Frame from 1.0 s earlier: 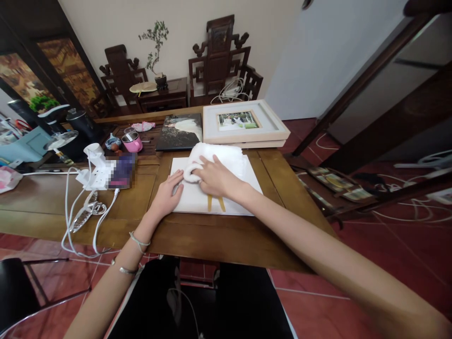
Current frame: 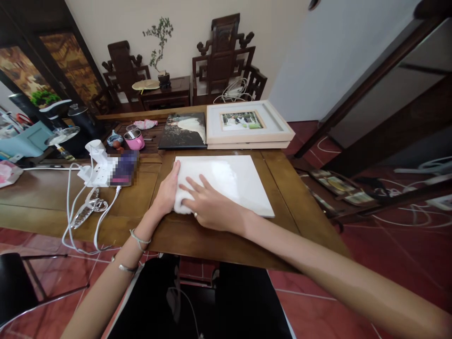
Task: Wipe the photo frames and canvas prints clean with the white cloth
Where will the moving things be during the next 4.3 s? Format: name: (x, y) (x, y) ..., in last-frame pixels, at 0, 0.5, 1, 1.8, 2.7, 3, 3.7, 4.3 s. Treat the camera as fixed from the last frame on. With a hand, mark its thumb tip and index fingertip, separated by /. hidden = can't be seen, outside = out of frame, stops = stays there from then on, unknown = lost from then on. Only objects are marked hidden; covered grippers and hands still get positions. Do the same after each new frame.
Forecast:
fluffy white cloth: (207, 186) (219, 171) (218, 163) (252, 168) (254, 167) (250, 159) (250, 164) (265, 209)
left hand: (176, 176)/(181, 161) (187, 184)/(192, 174) stops
right hand: (197, 209)/(184, 204) (215, 180)/(202, 183) (210, 159)/(203, 163) (255, 188)/(239, 187) (250, 179)/(240, 180) (242, 170)/(233, 169) (242, 174)/(231, 175) (273, 242)/(255, 242)

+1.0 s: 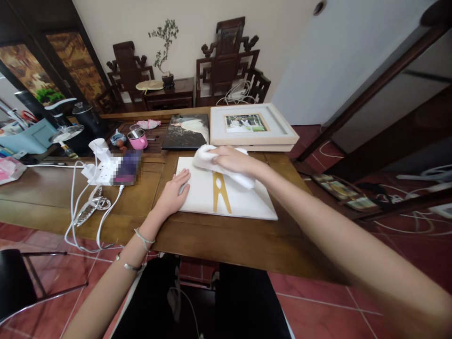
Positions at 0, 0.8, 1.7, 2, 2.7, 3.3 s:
fluffy white cloth: (222, 164) (256, 170) (258, 169) (254, 161) (254, 166) (269, 211)
right hand: (214, 160)/(207, 164) (259, 190)/(242, 188) (253, 181)/(244, 182) (246, 171)/(236, 171) (246, 175)/(235, 177) (277, 245)/(258, 244)

